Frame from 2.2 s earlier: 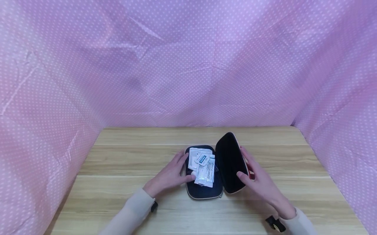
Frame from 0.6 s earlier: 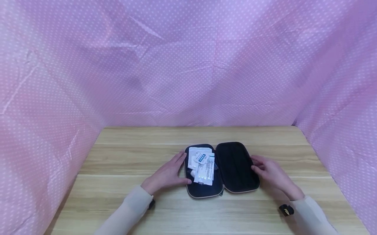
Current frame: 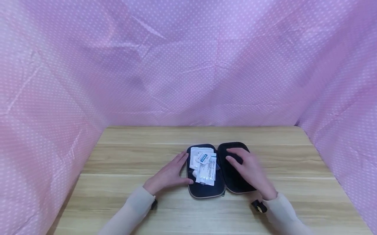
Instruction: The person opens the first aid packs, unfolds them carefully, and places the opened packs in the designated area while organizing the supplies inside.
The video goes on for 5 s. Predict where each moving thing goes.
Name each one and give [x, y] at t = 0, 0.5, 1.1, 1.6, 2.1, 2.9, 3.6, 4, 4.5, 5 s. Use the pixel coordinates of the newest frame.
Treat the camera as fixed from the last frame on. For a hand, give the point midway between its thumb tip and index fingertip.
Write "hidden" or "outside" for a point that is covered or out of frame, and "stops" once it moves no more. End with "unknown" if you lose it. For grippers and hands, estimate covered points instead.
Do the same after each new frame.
small wipe packet with blue stripe: [204, 158] [204, 158] [204, 158] [209, 158] [215, 157] [236, 163] [251, 172] [253, 174] [251, 177] [247, 179]
right hand: [227, 155] [207, 156] [203, 159] [208, 156] [216, 154] [238, 162] [255, 170] [257, 173] [254, 176] [251, 178]

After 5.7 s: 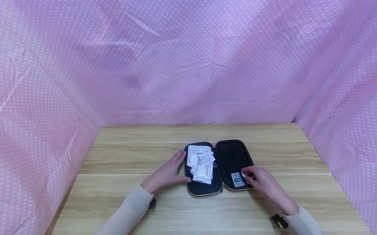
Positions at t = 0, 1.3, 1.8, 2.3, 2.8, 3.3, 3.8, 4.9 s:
small white square packet: [207, 159] [207, 159] [207, 159] [207, 159] [207, 158] [208, 159] [210, 163] [230, 163]
right hand: [244, 176] [241, 173] [239, 169] [219, 158] [205, 158] [204, 159] [209, 160] [232, 160]

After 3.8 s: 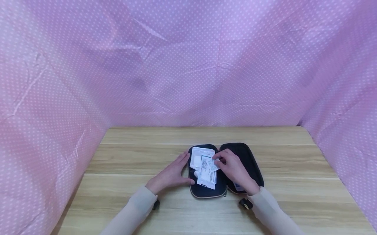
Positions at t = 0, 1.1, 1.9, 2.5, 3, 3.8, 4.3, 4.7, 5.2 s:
small white square packet: [214, 165] [235, 166] [254, 173] [257, 177] [254, 176] [246, 182] [242, 184] stops
right hand: [213, 162] [237, 163] [256, 171] [260, 175] [258, 174] [251, 179] [248, 178] stops

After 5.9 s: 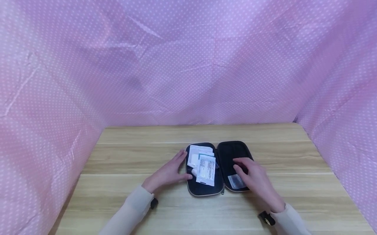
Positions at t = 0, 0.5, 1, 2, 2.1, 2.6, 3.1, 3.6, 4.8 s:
long white cotton swab packet: [206, 170] [206, 170] [207, 170] [217, 165] [220, 164] [238, 156] [246, 154] [248, 155] [242, 159]
left hand: [188, 166] [191, 167] [200, 173] [203, 174] [203, 173] [204, 174] [199, 172] [188, 172] unknown
right hand: [234, 165] [216, 165] [210, 167] [220, 164] [223, 163] [243, 155] [252, 154] [254, 155] [247, 157]

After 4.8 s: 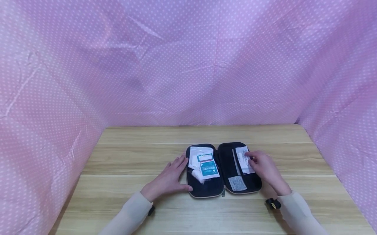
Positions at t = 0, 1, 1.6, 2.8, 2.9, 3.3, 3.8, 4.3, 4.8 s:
long white cotton swab packet: [243, 161] [236, 163] [231, 161] stops
right hand: [248, 159] [241, 162] [238, 158] [238, 157] [238, 157] [237, 155] [223, 159] [212, 164] [210, 165]

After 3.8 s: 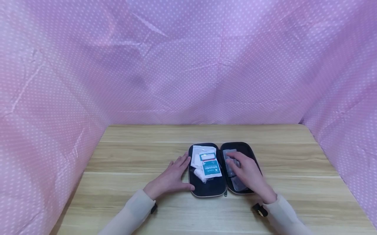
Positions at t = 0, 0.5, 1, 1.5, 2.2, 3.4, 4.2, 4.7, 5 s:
teal and white bandage packet: [210, 165] [210, 165] [210, 166] [210, 165] [229, 158] [251, 153] [251, 154] [252, 155] [250, 158]
right hand: [226, 159] [214, 163] [212, 164] [215, 163] [234, 158] [258, 152] [259, 153] [259, 155] [257, 158]

